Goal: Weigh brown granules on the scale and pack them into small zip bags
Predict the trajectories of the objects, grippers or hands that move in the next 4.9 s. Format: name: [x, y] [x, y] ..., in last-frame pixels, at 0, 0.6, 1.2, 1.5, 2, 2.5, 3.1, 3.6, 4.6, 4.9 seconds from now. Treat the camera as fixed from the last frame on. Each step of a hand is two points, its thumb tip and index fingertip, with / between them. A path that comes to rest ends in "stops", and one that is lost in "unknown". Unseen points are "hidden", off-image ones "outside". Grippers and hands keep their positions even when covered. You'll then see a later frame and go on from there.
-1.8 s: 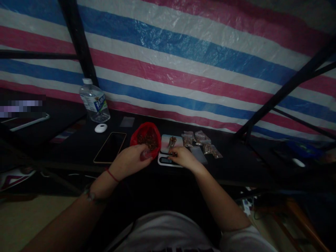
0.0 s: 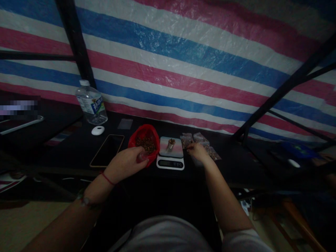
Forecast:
small clear measuring cup: [171, 145] [171, 145] [171, 145] [171, 145] [171, 145] [171, 145] [172, 144] [150, 143] [142, 140] [142, 140]
small clear zip bag: [142, 157] [139, 158] [137, 156] [137, 156] [159, 171] [164, 175] [146, 153] [141, 149] [135, 146] [133, 146]
left hand: [148, 159]/[143, 159] [144, 161]/[138, 161] [141, 160]/[137, 158] [142, 160]/[137, 158] [163, 175]/[162, 169] [164, 178]/[169, 165] [154, 157]/[150, 148] [148, 153]/[144, 143] [145, 148]/[140, 140] [143, 147]/[138, 138]
right hand: [189, 150]/[186, 149] [183, 144]/[181, 142] [175, 140]/[173, 139] [183, 138]/[180, 136] [166, 175]/[160, 178] [161, 179]/[161, 176] [169, 147]/[171, 140] [151, 150]/[150, 139] [144, 145]/[138, 137] [145, 144]/[140, 136]

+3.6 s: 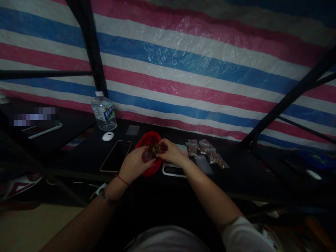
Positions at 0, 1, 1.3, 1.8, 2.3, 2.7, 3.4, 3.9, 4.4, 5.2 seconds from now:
small clear measuring cup: [157, 149] [150, 147] [149, 146] [158, 148] [153, 152] [155, 153] [156, 149] [155, 151] stops
small clear zip bag: [148, 155] [142, 152] [141, 152] [137, 154] hidden hidden [140, 169] hidden hidden [143, 178]
left hand: [154, 159]/[151, 149] [152, 154]/[147, 146] [150, 153]/[146, 144] [139, 157]/[138, 155] [146, 165]/[146, 156] [144, 157]/[145, 151] [145, 154]/[144, 146] [134, 160]/[134, 150] [148, 175]/[141, 155] [145, 159]/[146, 158]
right hand: [158, 156]/[157, 145] [152, 151]/[146, 144] [152, 150]/[147, 142] [160, 148]/[158, 148] [155, 155]/[149, 154] [153, 158]/[148, 157] [153, 156]/[148, 152] [156, 157]/[152, 150] [159, 155]/[153, 155] [155, 159]/[146, 153]

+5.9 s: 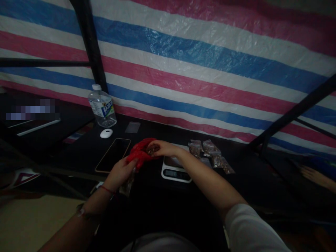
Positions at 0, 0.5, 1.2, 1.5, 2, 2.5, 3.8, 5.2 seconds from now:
small clear measuring cup: [153, 149] [153, 146] [166, 144] [181, 150] [178, 153] stops
small clear zip bag: [128, 185] [134, 186] [144, 187] [144, 182] [175, 181] [184, 190] [173, 185] [170, 186]
left hand: [138, 158]/[138, 163] [145, 177]/[145, 160] [155, 162]/[153, 163] [156, 160]/[150, 153] [182, 185]/[182, 164] [181, 199]/[183, 181] [178, 194]/[180, 169] [175, 197]/[178, 183]
right hand: [152, 157]/[147, 150] [152, 153]/[147, 146] [164, 150]/[162, 141] [179, 154]/[178, 147] [179, 180]/[174, 185] [193, 182]/[181, 184] [177, 189]/[172, 188] [154, 147]/[149, 147]

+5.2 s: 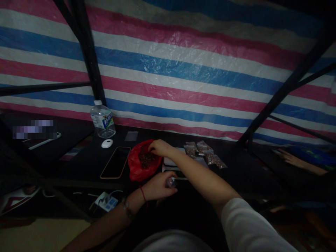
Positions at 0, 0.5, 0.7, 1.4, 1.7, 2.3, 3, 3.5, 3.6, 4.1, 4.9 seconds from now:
small clear measuring cup: [176, 154] [176, 154] [176, 154] [176, 154] [176, 154] [176, 154] [176, 154] [176, 154] [176, 154] [177, 153] [173, 163]
small clear zip bag: [171, 183] [163, 172] [163, 171] [163, 173] [164, 171] [161, 167] [159, 166] [163, 169] [163, 168] [161, 168] [165, 168]
left hand: [176, 191]/[177, 179] [170, 172]/[169, 164] [170, 171]/[169, 163] [170, 172]/[169, 163] [171, 173]/[170, 163] [169, 168]/[164, 158] [168, 168]/[165, 158] [171, 172]/[167, 160] [170, 170]/[165, 159] [168, 169]/[164, 157] [169, 174]/[168, 159]
right hand: [153, 151]/[148, 152] [178, 150]/[175, 150] [178, 151]/[174, 150] [174, 142]/[170, 143] [167, 148]/[165, 148] [164, 161]/[162, 162] [183, 152]/[182, 152] [161, 140]/[161, 139] [174, 137]/[173, 136] [175, 156]/[176, 149] [172, 173]/[167, 165]

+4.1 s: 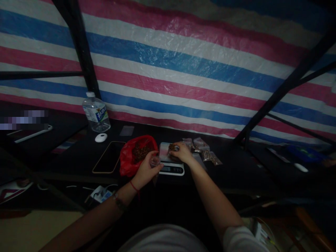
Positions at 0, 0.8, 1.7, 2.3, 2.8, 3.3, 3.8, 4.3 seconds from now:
small clear measuring cup: [173, 149] [166, 159] [171, 149] stops
small clear zip bag: [155, 164] [159, 164] [156, 165] [163, 169] [169, 171] [166, 161] [165, 158] [198, 155]
left hand: [162, 165]/[158, 153] [163, 170]/[162, 155] [163, 168]/[160, 152] [168, 176]/[164, 153] [166, 173]/[168, 165] [161, 161]/[163, 158] [161, 154]/[159, 151] [189, 161]/[185, 155]
right hand: [171, 152]/[172, 145] [165, 169]/[161, 161] [171, 153]/[171, 142] [172, 168]/[170, 169] [178, 168]/[173, 169] [171, 157]/[169, 157] [172, 154]/[170, 153] [210, 150]/[207, 149]

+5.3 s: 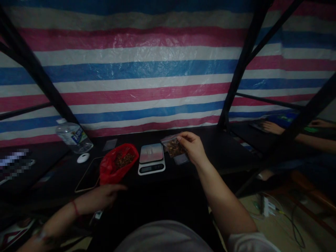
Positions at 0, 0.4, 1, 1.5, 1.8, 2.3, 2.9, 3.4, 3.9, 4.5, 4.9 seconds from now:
small clear zip bag: [173, 146] [176, 146] [165, 153] [165, 149] [177, 145] [169, 148] [144, 160] [140, 163] [143, 166] [142, 168] [143, 174]
left hand: [120, 194]/[129, 190] [130, 219]/[135, 230] [158, 215]/[172, 222] [169, 193]/[175, 199] [206, 189]/[212, 190] [164, 211]/[177, 219] [138, 158]/[140, 159] [134, 159]/[134, 159] [138, 163]/[139, 164] [139, 163]/[140, 166] [140, 167]/[142, 169]
right hand: [177, 138]/[178, 138] [180, 137]/[181, 137] [166, 145]/[168, 146] [169, 141]/[171, 141] [180, 136]/[182, 137] [172, 141]/[174, 141] [147, 151]/[149, 151] [145, 157]/[146, 158] [146, 160]/[146, 160] [145, 163]/[144, 165] [145, 167]/[144, 168]

